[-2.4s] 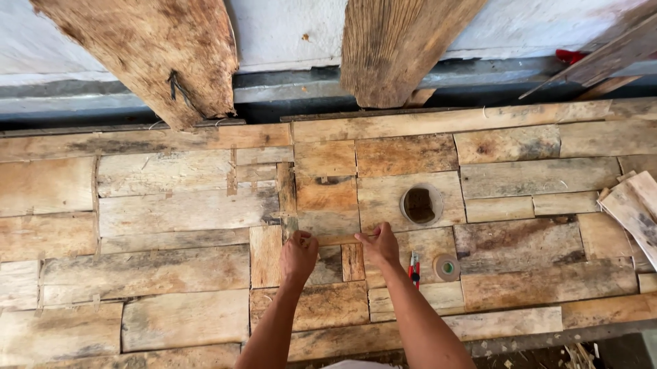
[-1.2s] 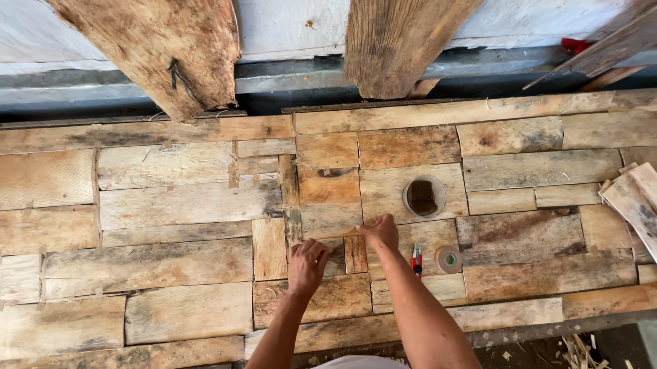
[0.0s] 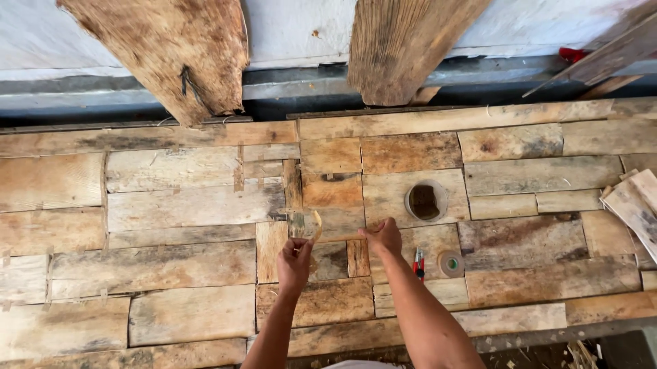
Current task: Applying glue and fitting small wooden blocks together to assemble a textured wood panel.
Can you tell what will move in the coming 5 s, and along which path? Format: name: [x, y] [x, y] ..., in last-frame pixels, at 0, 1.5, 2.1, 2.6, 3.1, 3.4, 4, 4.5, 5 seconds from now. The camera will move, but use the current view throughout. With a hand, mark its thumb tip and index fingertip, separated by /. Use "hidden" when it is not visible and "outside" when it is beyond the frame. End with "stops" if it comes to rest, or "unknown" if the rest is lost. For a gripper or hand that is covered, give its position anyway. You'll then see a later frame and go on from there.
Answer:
strip of brown paper tape: [333, 237] [343, 290] [332, 298] [336, 295] [345, 285] [334, 276] [302, 267] [298, 260] [296, 258]
left hand: [311, 241]/[310, 246] [331, 297]/[330, 302] [313, 302]/[310, 308] [315, 304]/[317, 306] [331, 302]/[323, 294] [317, 296]/[316, 299] [290, 288]/[289, 295] [285, 282]/[285, 289] [282, 276]/[282, 283]
right hand: [360, 227]/[381, 227] [359, 274]/[353, 279] [354, 293]/[351, 294] [362, 284]/[359, 285] [367, 267]/[368, 272] [351, 259]/[352, 261] [312, 247]/[315, 248] [310, 243]/[311, 243] [311, 240]/[312, 241]

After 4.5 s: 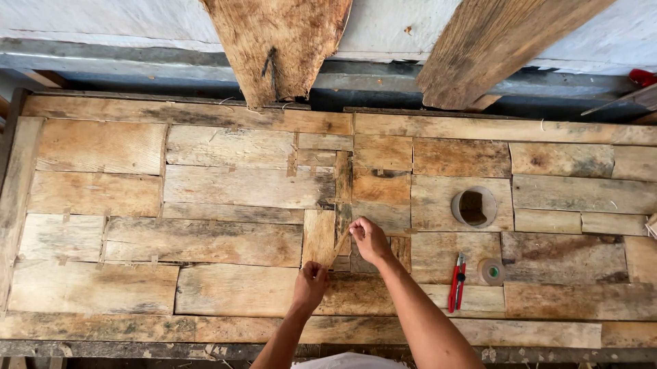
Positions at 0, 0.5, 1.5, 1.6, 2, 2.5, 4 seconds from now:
strip of brown paper tape: [339, 246] [337, 244] [342, 262] [341, 263] [340, 274] [337, 271] [333, 254]
left hand: [325, 266]/[324, 273] [323, 260]/[321, 267] [316, 268]/[315, 273] [317, 268]/[314, 274] [313, 277]/[314, 282] [311, 277]/[310, 279] [307, 254]/[307, 255]
right hand: [351, 230]/[352, 231] [353, 227]/[353, 229] [363, 258]/[365, 261] [363, 260]/[363, 262] [361, 270]/[361, 271] [359, 268]/[359, 271] [354, 257]/[354, 257]

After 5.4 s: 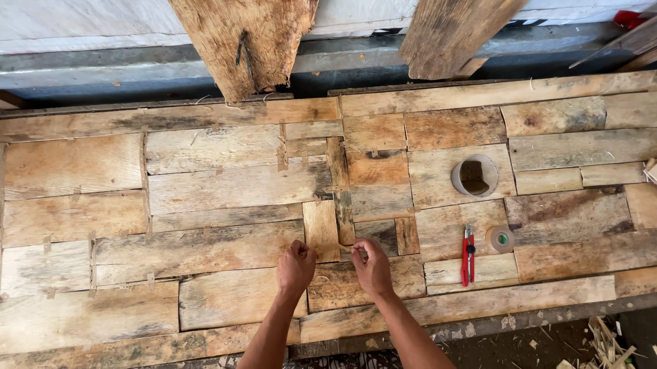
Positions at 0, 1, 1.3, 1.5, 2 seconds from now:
right hand: [353, 250]/[354, 250] [360, 250]/[361, 247] [362, 247]/[363, 246] stops

